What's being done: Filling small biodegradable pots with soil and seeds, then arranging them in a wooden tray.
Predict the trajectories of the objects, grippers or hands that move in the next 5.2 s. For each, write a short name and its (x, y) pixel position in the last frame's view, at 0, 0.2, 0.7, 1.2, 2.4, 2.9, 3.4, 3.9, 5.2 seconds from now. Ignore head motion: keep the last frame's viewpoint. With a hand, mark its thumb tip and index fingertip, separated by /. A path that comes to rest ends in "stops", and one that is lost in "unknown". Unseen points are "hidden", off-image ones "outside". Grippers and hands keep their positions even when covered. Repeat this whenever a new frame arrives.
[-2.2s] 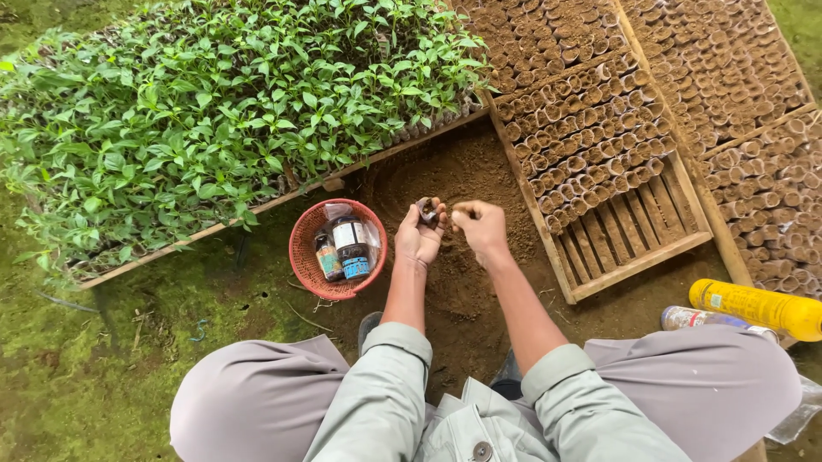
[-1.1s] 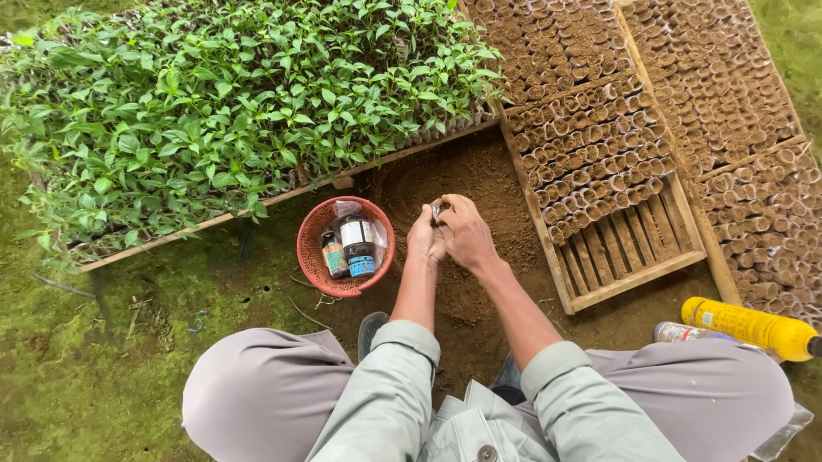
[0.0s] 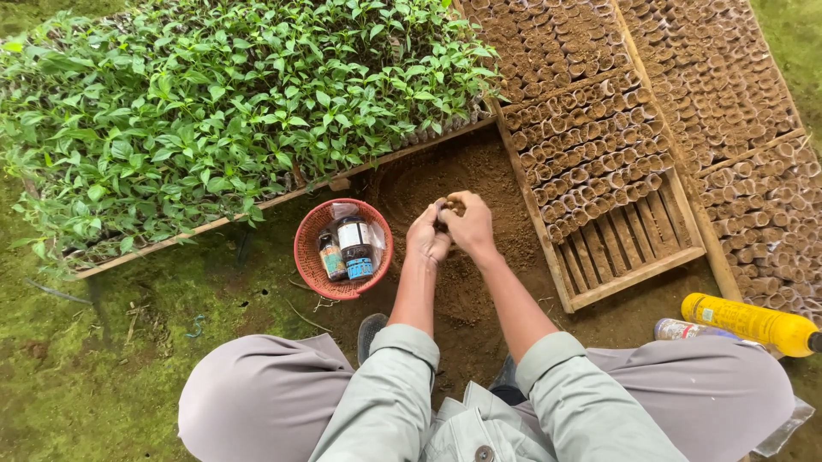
small soil-filled plastic pot: (443, 214) (436, 214) (427, 212) (432, 210) (432, 211) (427, 211) (426, 211) (431, 212) (431, 204)
left hand: (430, 202)/(439, 198) (421, 205)/(431, 200) (412, 208)/(425, 205) (417, 202)/(427, 196) (417, 204)/(428, 197) (413, 206)/(420, 199) (412, 203)/(420, 197) stops
right hand: (443, 215)/(448, 200) (456, 210)/(463, 201) (441, 262)/(437, 248) (449, 207)/(446, 197) (447, 217)/(454, 210) (432, 268)/(433, 245) (441, 272)/(448, 257) (452, 220)/(453, 212) (431, 275)/(438, 250)

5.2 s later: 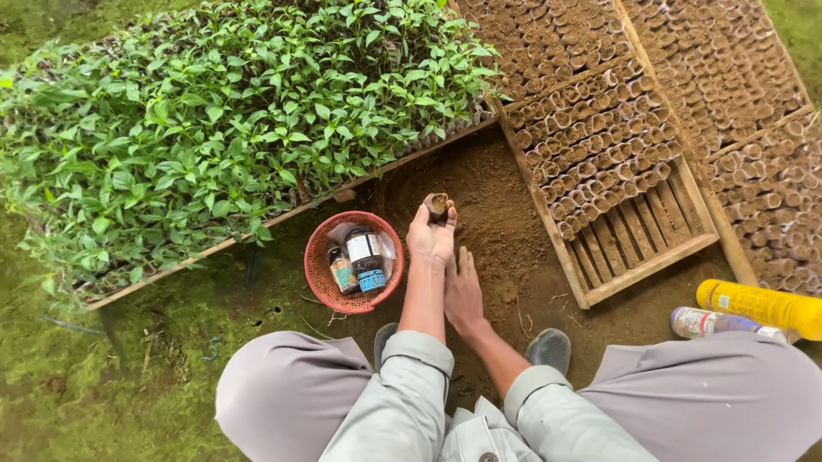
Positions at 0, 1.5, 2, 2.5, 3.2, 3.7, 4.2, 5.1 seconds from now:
small soil-filled plastic pot: (438, 207) (561, 188) (665, 162) (650, 151) hidden hidden hidden hidden
left hand: (420, 205)/(431, 196) (547, 181)/(554, 178) (650, 156)/(650, 164) (653, 165)/(638, 171) (516, 203)/(523, 209) (461, 186)/(473, 188) (313, 235)/(304, 233) (415, 205)/(412, 206)
right hand: (444, 279)/(449, 254) (565, 186)/(565, 179) (673, 164)/(671, 160) (659, 144)/(660, 140) (590, 177)/(592, 169) (475, 195)/(470, 209) (369, 250)/(367, 235) (439, 203)/(440, 203)

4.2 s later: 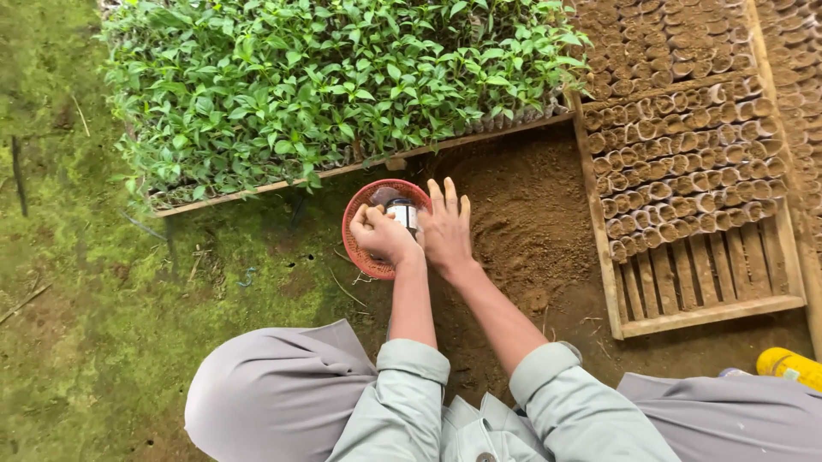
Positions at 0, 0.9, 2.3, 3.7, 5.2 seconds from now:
small soil-filled plastic pot: hidden (489, 210) (533, 223) (501, 200) (512, 213)
left hand: (373, 207)/(365, 203) (475, 201)/(473, 202) (527, 241)/(527, 216) (491, 206)/(490, 203) (504, 216)/(503, 216)
right hand: (420, 234)/(422, 219) (500, 205)/(500, 205) (529, 232)/(527, 229) (495, 215)/(534, 212) (523, 219)/(521, 221)

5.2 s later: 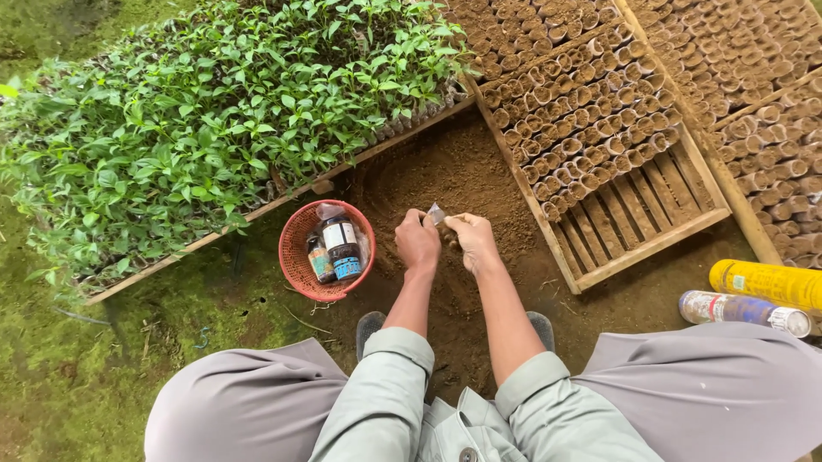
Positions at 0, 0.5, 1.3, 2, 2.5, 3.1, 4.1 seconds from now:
small soil-filled plastic pot: (435, 216) (438, 216) (438, 216) (443, 228) (448, 221) stops
left hand: (428, 220)/(428, 221) (437, 222)/(437, 222) (440, 219)/(440, 220) (430, 213)/(432, 207) (434, 211)/(428, 205) (443, 212)/(443, 212) (436, 210)/(442, 212)
right hand: (447, 218)/(447, 220) (452, 214)/(451, 209) (449, 217)/(450, 222) (449, 217)/(453, 223) (451, 218)/(453, 220) (453, 219)/(455, 215) (463, 207)/(460, 201)

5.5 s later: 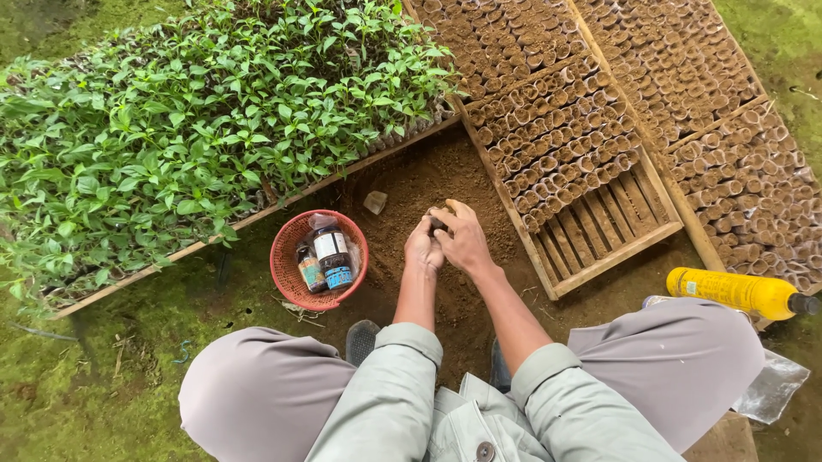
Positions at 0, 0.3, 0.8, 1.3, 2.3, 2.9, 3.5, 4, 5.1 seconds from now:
small soil-filled plastic pot: (438, 225) (435, 222) (430, 226) (413, 220) (417, 215) (418, 211) (421, 210) (417, 215) (413, 215)
left hand: (426, 213)/(430, 211) (422, 216)/(429, 214) (415, 216)/(425, 214) (396, 215)/(408, 210) (398, 210)/(410, 201) (404, 208)/(412, 202) (406, 208)/(413, 204) (400, 212)/(412, 202) (394, 211)/(407, 201)
right hand: (437, 233)/(431, 212) (434, 228)/(430, 223) (434, 215)/(439, 203) (426, 199)/(438, 182) (448, 211)/(446, 206) (431, 199)/(424, 188) (432, 212)/(422, 204) (442, 219)/(454, 205) (443, 186)/(441, 190)

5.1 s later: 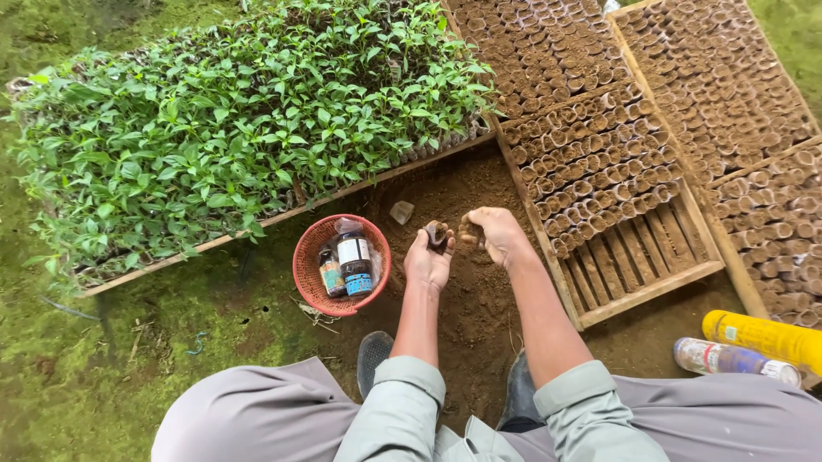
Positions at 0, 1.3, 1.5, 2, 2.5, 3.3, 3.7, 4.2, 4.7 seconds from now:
small soil-filled plastic pot: (437, 236) (440, 238) (437, 238) (438, 237) (439, 237) (471, 237) (511, 244) (657, 202) (674, 186)
left hand: (418, 230)/(432, 221) (419, 230)/(433, 224) (418, 231)/(431, 226) (419, 231)/(429, 227) (422, 230)/(433, 223) (459, 226)/(470, 222) (508, 225)/(514, 222) (622, 202)/(616, 199) (653, 198)/(636, 198)
right hand: (471, 211)/(469, 215) (469, 238)/(464, 222) (453, 254)/(455, 230) (455, 291)/(448, 278) (441, 235)/(439, 222) (471, 235)/(478, 227) (513, 236)/(510, 225) (667, 206)/(664, 198) (678, 184)/(677, 178)

